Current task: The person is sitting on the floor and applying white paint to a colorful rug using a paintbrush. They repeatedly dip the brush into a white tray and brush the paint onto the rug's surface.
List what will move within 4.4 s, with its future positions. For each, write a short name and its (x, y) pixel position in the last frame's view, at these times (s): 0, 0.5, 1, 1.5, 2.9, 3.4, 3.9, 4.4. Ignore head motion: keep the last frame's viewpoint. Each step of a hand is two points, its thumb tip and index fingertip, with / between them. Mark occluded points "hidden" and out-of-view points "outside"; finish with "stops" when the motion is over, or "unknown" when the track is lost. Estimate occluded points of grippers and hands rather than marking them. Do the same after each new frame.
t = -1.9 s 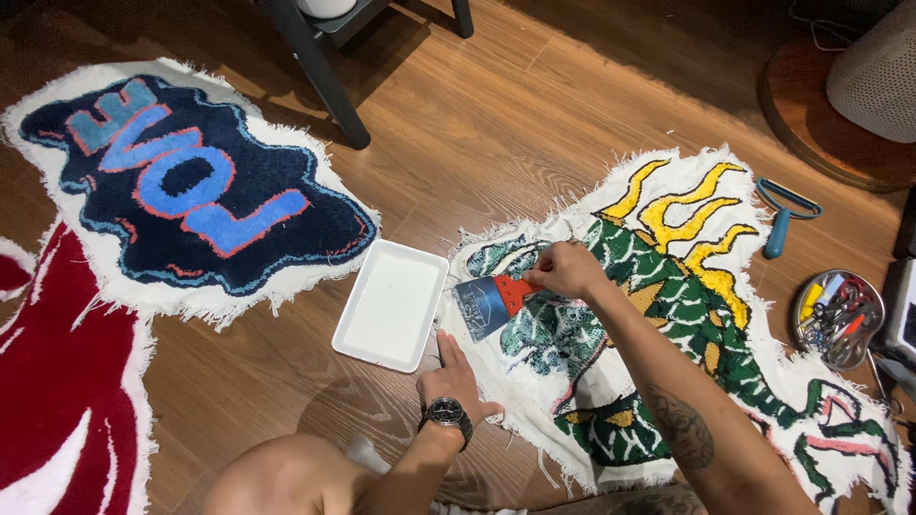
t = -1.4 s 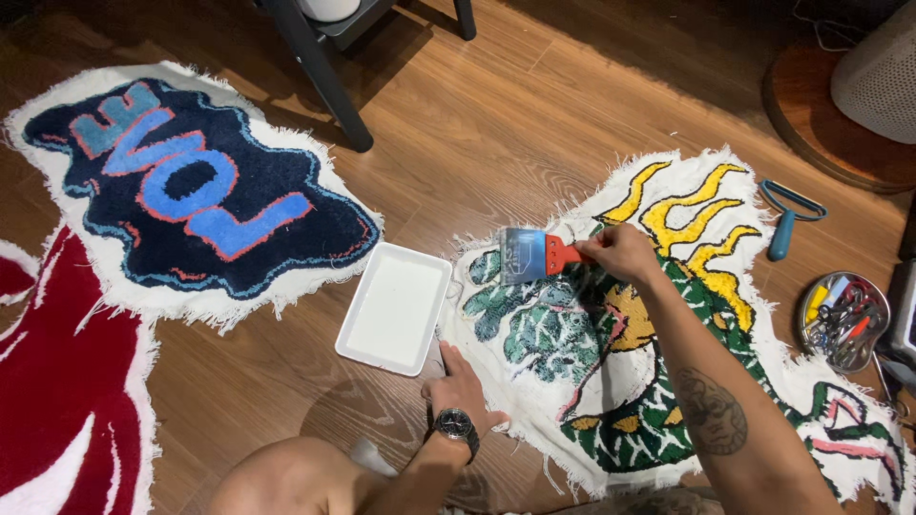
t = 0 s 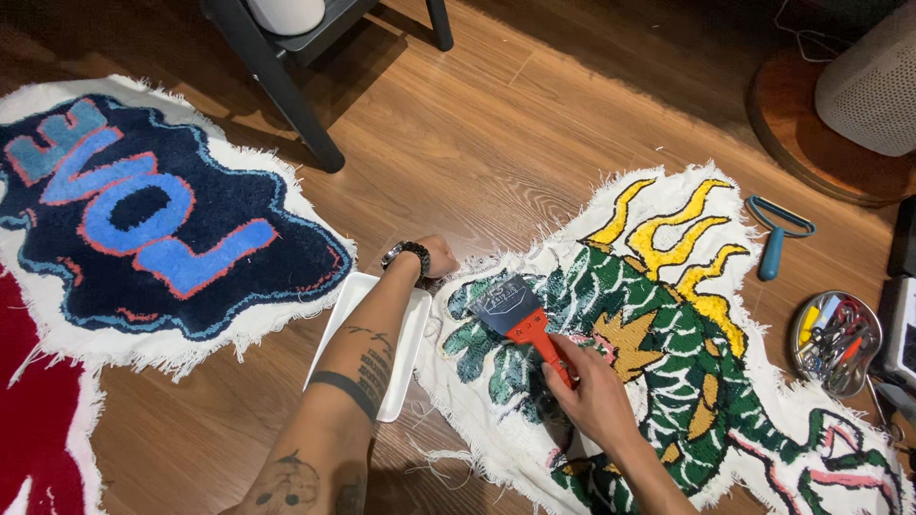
scraper with red handle and metal blade: (528, 328) (506, 316) (514, 329) (520, 335) (488, 341) (516, 318) (513, 323) (506, 329)
right hand: (541, 366)/(550, 336) (517, 357)/(531, 324) (524, 370)/(539, 334) (536, 373)/(549, 336) (526, 360)/(508, 373) (534, 358)/(543, 328) (525, 362)/(538, 329) (526, 363)/(533, 328)

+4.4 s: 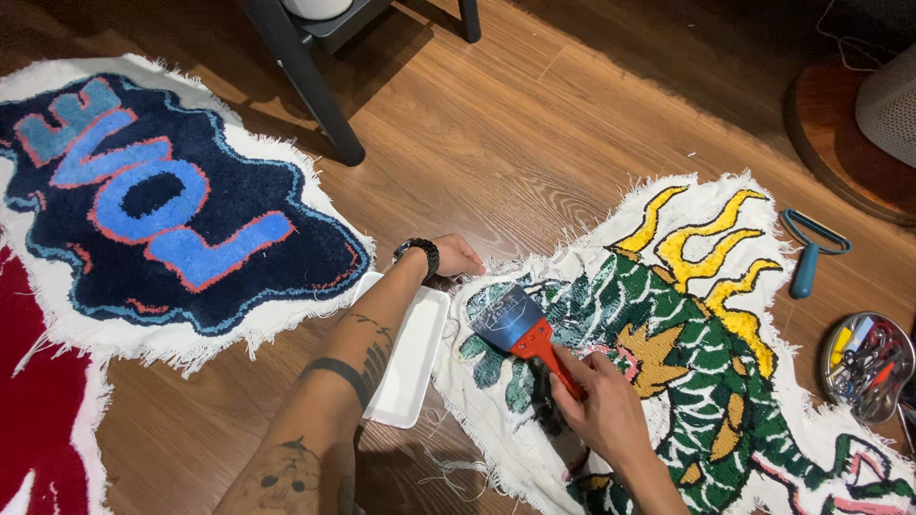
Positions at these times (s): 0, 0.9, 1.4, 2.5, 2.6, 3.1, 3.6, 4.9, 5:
scraper with red handle and metal blade: (531, 339) (543, 331) (545, 329) (541, 338) (527, 340) (535, 347) (556, 346) (602, 342) (578, 339)
left hand: (485, 272)/(480, 274) (483, 272)/(477, 274) (483, 275)/(478, 277) (461, 290)/(443, 282) (462, 286)/(457, 287) (460, 285)/(457, 287) (460, 286)/(447, 279) (457, 277)/(443, 261) (461, 276)/(445, 258)
right hand: (552, 376)/(559, 339) (561, 367)/(569, 333) (567, 364)/(577, 333) (573, 369)/(567, 334) (566, 367)/(559, 338) (571, 374)/(557, 344) (585, 382)/(581, 349) (630, 384)/(627, 348) (612, 381)/(610, 348)

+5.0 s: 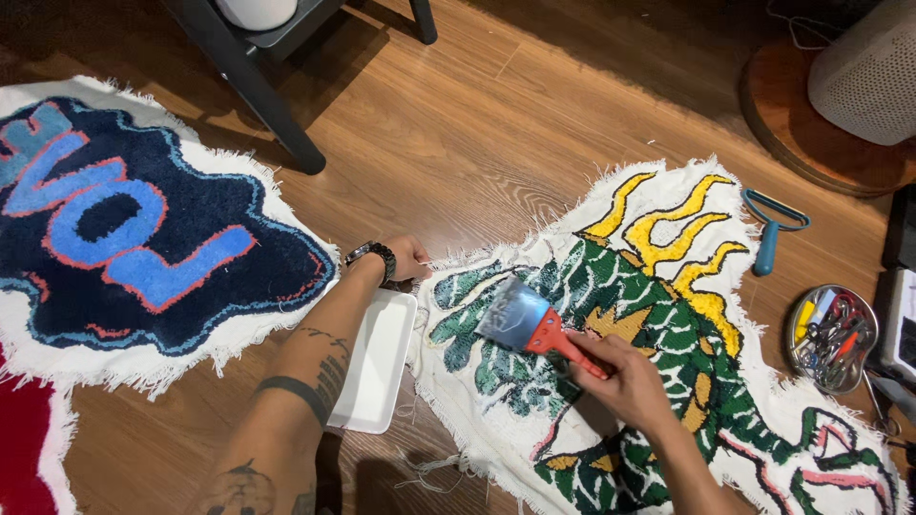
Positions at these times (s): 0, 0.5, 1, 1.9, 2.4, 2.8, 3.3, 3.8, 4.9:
scraper with red handle and metal blade: (544, 330) (603, 337) (602, 339) (611, 390) (572, 396) (432, 369) (415, 363) (419, 375) (518, 391)
white rectangular plastic tray: (362, 358) (362, 358) (362, 358) (362, 358) (362, 358) (362, 358) (362, 358) (357, 343) (437, 344)
left hand: (429, 276)/(410, 259) (428, 242)/(421, 237) (424, 240)/(420, 246) (484, 416)/(460, 422) (484, 471)/(470, 431) (488, 501)/(472, 446) (486, 492)/(474, 436) (304, 330)/(309, 328) (384, 342)/(390, 331)
right hand: (579, 368)/(576, 336) (631, 378)/(632, 345) (634, 381)/(629, 347) (647, 431)/(639, 393) (606, 434)/(598, 393) (468, 391)/(461, 358) (453, 383)/(444, 357) (456, 393)/(447, 362) (568, 425)/(551, 380)

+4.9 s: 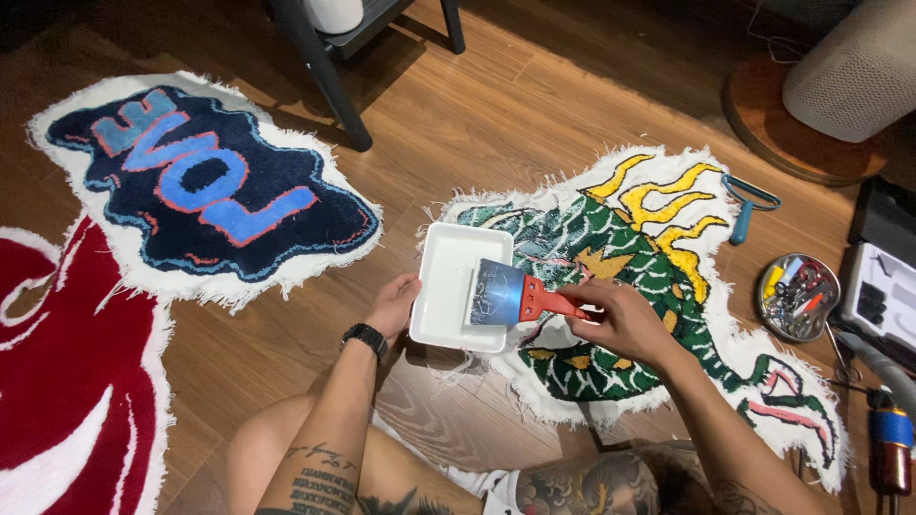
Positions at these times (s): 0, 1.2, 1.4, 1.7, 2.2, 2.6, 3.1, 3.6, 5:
scraper with red handle and metal blade: (528, 298) (630, 302) (633, 295) (609, 277) (629, 292) (655, 284) (608, 243) (636, 263) (564, 293)
white rectangular plastic tray: (462, 288) (454, 284) (454, 285) (452, 290) (459, 290) (462, 288) (464, 287) (467, 286) (514, 295)
left hand: (420, 282)/(423, 279) (413, 291)/(414, 283) (412, 293)/(413, 286) (410, 297)/(410, 290) (415, 294)/(419, 288) (418, 294)/(420, 288) (420, 292)/(422, 285) (424, 291)/(427, 285) (466, 291)/(473, 284)
right hand: (565, 319)/(553, 291) (659, 331)/(656, 307) (657, 322)/(658, 300) (635, 304)/(635, 282) (656, 318)/(655, 297) (675, 310)/(678, 292) (621, 265)/(625, 251) (654, 286)/(655, 270) (600, 314)/(588, 291)

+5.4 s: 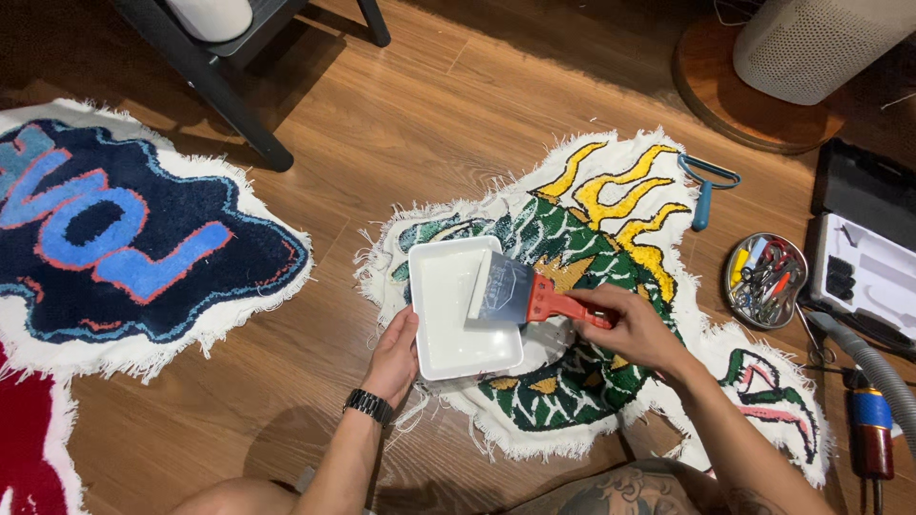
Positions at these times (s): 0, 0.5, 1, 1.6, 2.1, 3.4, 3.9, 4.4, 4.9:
scraper with red handle and metal blade: (537, 298) (569, 230) (594, 242) (616, 273) (536, 306) (546, 312) (580, 282) (612, 267) (643, 295)
right hand: (574, 326)/(565, 297) (589, 260)/(590, 238) (614, 267)/(617, 246) (639, 300)/(640, 278) (576, 319)/(564, 294) (586, 338)/(577, 309) (608, 319)/(604, 293) (630, 297)/(634, 276) (665, 325)/(666, 303)

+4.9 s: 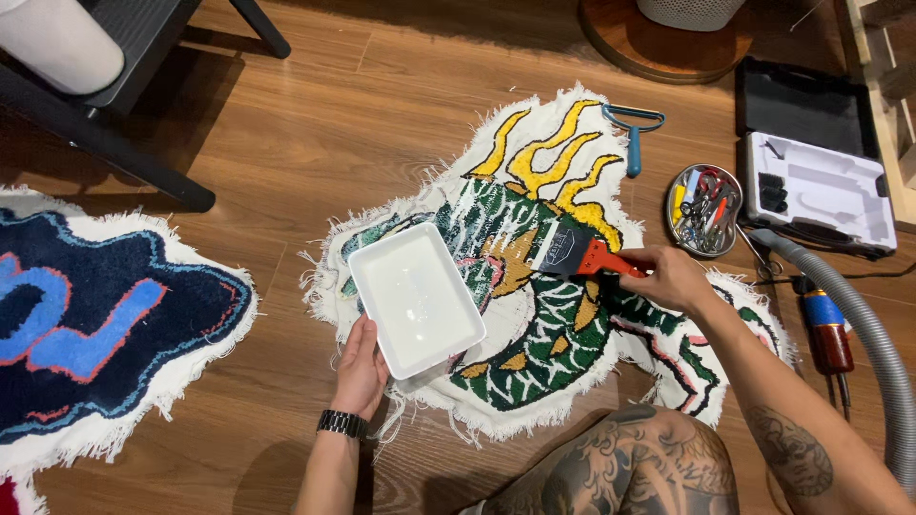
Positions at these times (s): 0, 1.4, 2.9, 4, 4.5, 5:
scraper with red handle and metal blade: (590, 256) (570, 258) (542, 257) (596, 252) (586, 238) (556, 211)
white rectangular plastic tray: (417, 299) (420, 290) (459, 267) (415, 272) (417, 274) (408, 271)
left hand: (367, 328)/(374, 313) (370, 317)/(375, 303) (412, 286)/(415, 276) (368, 295)/(373, 283) (370, 294)/(374, 282) (360, 296)/(364, 285)
right hand: (614, 281)/(614, 259) (606, 286)/(602, 260) (580, 287)/(570, 259) (622, 278)/(621, 255) (604, 258)/(610, 241) (580, 227)/(590, 218)

